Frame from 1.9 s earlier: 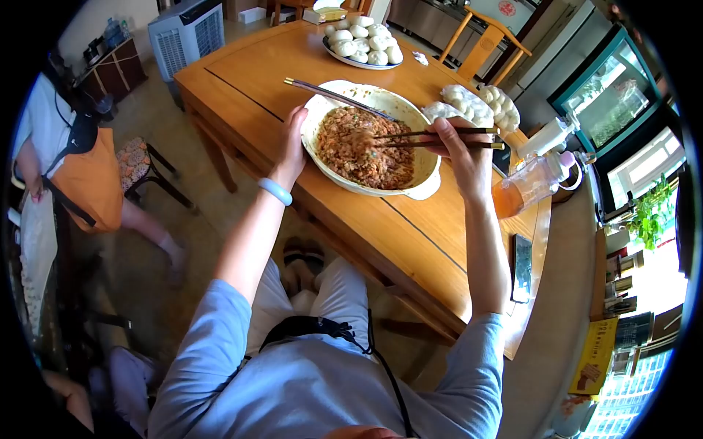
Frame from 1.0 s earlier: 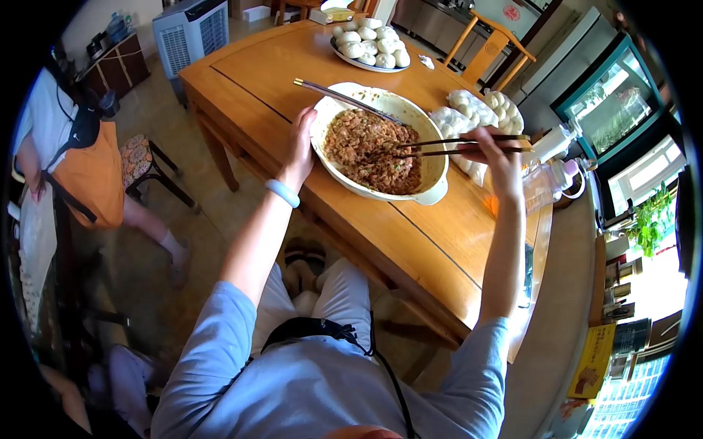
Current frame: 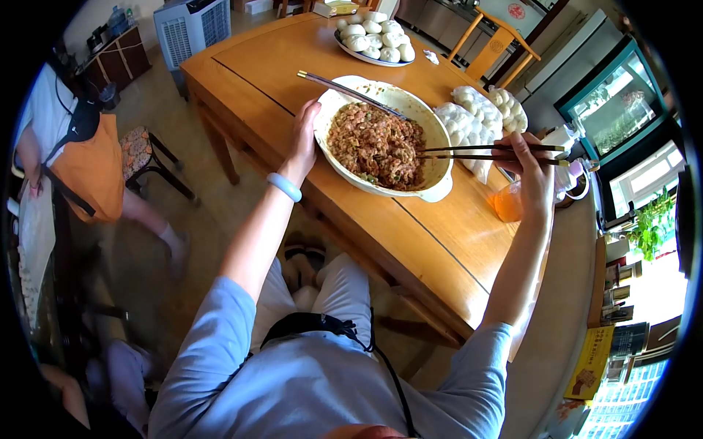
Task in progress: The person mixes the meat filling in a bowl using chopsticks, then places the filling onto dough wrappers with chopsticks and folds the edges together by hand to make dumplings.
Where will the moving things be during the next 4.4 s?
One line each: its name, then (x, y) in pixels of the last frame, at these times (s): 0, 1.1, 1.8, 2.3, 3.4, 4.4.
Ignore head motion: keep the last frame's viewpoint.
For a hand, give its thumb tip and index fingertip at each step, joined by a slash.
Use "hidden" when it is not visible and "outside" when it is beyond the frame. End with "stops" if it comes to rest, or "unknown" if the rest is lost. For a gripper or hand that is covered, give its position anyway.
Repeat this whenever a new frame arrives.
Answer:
pair of dark wooden chopsticks with gold ends: (492, 154) (458, 142) (492, 153) (430, 129) (448, 148) (453, 145)
right hand: (515, 135)/(506, 136) (464, 128)/(458, 129) (506, 133)/(498, 136) (434, 117)/(423, 120) (455, 134)/(444, 137) (466, 133)/(458, 134)

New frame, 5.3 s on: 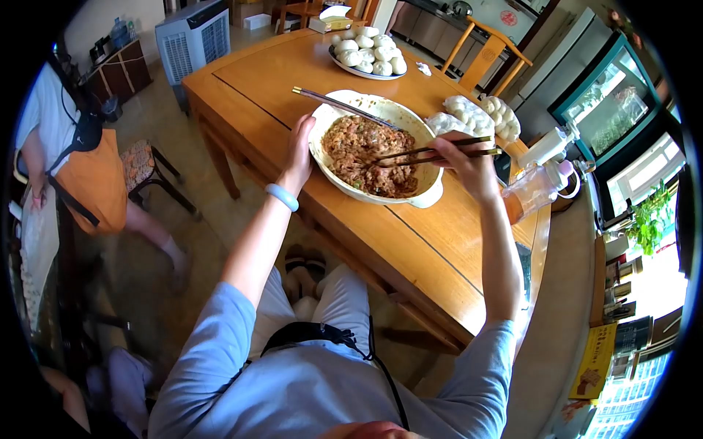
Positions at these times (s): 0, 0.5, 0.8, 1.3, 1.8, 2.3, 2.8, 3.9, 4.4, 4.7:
pair of dark wooden chopsticks with gold ends: (437, 154) (390, 129) (439, 164) (388, 142) (387, 128) (440, 131) (439, 137) (477, 142) (410, 132) (433, 150)
right hand: (439, 142)/(431, 143) (383, 129)/(385, 125) (441, 161)/(437, 159) (377, 145)/(377, 141) (376, 125)/(375, 122) (428, 117)/(428, 125) (439, 123)/(432, 125) (493, 121)/(479, 130) (410, 115)/(399, 122) (452, 130)/(443, 134)

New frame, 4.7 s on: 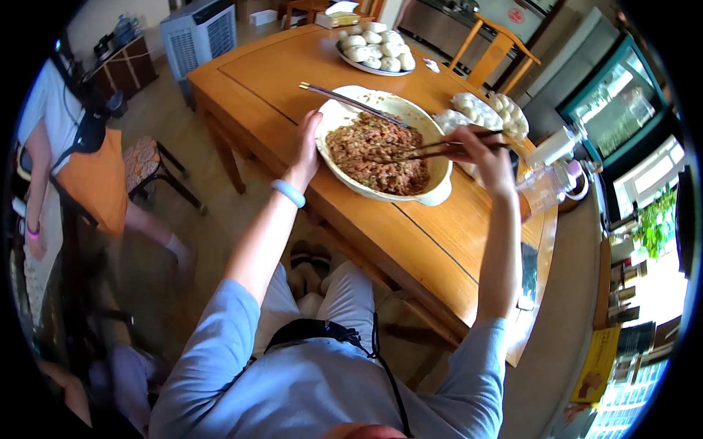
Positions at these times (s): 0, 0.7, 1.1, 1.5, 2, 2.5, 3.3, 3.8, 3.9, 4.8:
pair of dark wooden chopsticks with gold ends: (442, 148) (427, 150) (435, 157) (467, 173) (427, 149) (481, 169) (466, 152) (446, 166) hidden hidden
left hand: (316, 115)/(326, 111) (316, 114)/(324, 113) (318, 114)/(328, 112) (315, 114)/(325, 114) (316, 113)/(327, 111) (317, 114)/(327, 111) (316, 116)/(328, 117) (149, 193)/(147, 186) (105, 226)/(102, 223) (47, 242)/(46, 252)
right hand: (462, 127)/(452, 132) (441, 132)/(432, 142) (444, 139)/(434, 148) (492, 145)/(485, 154) (436, 133)/(421, 139) (493, 140)/(484, 156) (470, 134)/(462, 141) (456, 150)/(449, 155) unknown

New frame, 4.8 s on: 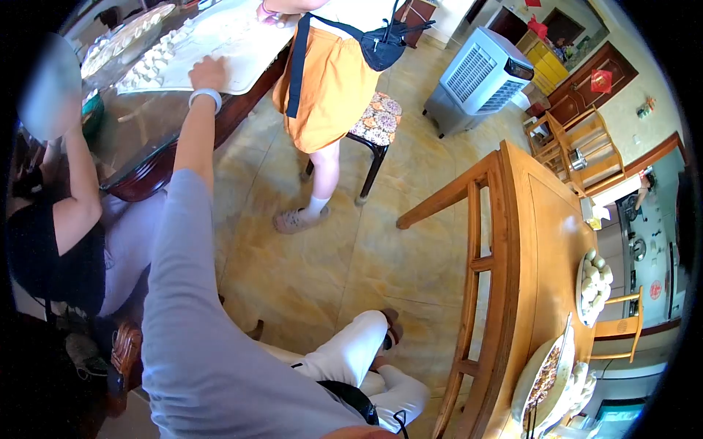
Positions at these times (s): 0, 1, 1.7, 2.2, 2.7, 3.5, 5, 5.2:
pair of dark wooden chopsticks with gold ends: hidden hidden hidden (566, 438) outside (551, 426) (554, 424) (550, 417)
round white dumpling wrapper: hidden hidden (339, 133) (557, 331) (554, 343) (548, 368) (548, 371) (545, 366)
left hand: (225, 60)/(211, 63) (216, 69)/(206, 76) (323, 123)/(335, 114) (558, 331)/(563, 319) (555, 346)/(563, 334) (548, 371)/(558, 361) (549, 370)/(555, 364) (546, 366)/(551, 356)

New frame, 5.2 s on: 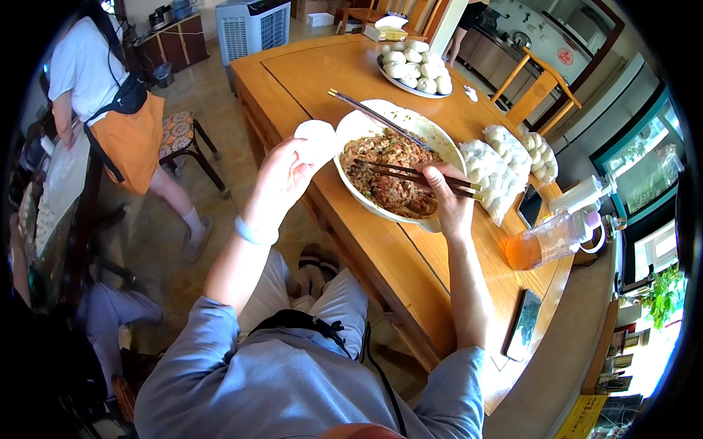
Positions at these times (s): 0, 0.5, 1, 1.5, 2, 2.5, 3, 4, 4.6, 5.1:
pair of dark wooden chopsticks with gold ends: (417, 177) (453, 165) (447, 171) (454, 176) (446, 180) (451, 174) (463, 175) (474, 203) (465, 212) (465, 212)
round white dumpling wrapper: (315, 142) (319, 141) (361, 160) (368, 164) (370, 168) (368, 171) (365, 172) (335, 224) (330, 231) (325, 226)
left hand: (304, 139)/(319, 130) (312, 148)/(326, 132) (341, 144)/(365, 141) (351, 150)/(378, 149) (349, 154)/(373, 151) (349, 155)/(372, 151) (346, 152)/(368, 149) (316, 202)/(341, 205) (315, 210)/(339, 212) (299, 210)/(328, 208)
right hand: (429, 168)/(421, 171) (489, 157)/(474, 159) (493, 161)/(475, 158) (507, 166)/(490, 165) (504, 165)/(487, 165) (512, 161)/(495, 162) (527, 163)/(507, 164) (505, 188)/(493, 195) (431, 254)/(432, 248) (346, 250)/(337, 244)

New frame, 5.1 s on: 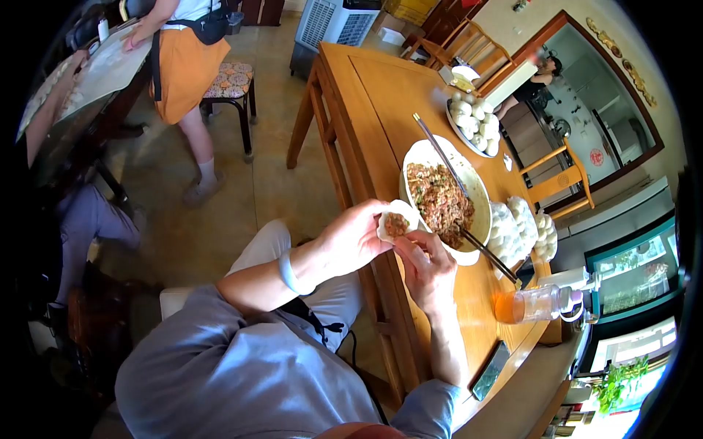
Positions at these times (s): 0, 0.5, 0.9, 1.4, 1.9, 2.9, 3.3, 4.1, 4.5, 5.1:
round white dumpling wrapper: (398, 223) (405, 230) (401, 230) (402, 229) (410, 240) (409, 246) (407, 249) (405, 255) (409, 246) (410, 252)
left hand: (383, 201)/(406, 209) (396, 219)/(414, 218) (394, 222)/(408, 220) (395, 223)/(409, 219) (404, 231)/(421, 233) (404, 240)/(417, 229) (403, 245)/(417, 231) (403, 255)/(418, 236) (401, 247)/(416, 227) (403, 252)/(418, 233)
right hand: (403, 250)/(401, 241) (414, 251)/(416, 239) (411, 250)/(414, 242) (407, 255)/(407, 249) (422, 244)/(428, 238) (424, 246)/(424, 239) (420, 251)/(422, 242) (413, 256)/(415, 248) (420, 251)/(426, 240) (418, 254)/(421, 242)

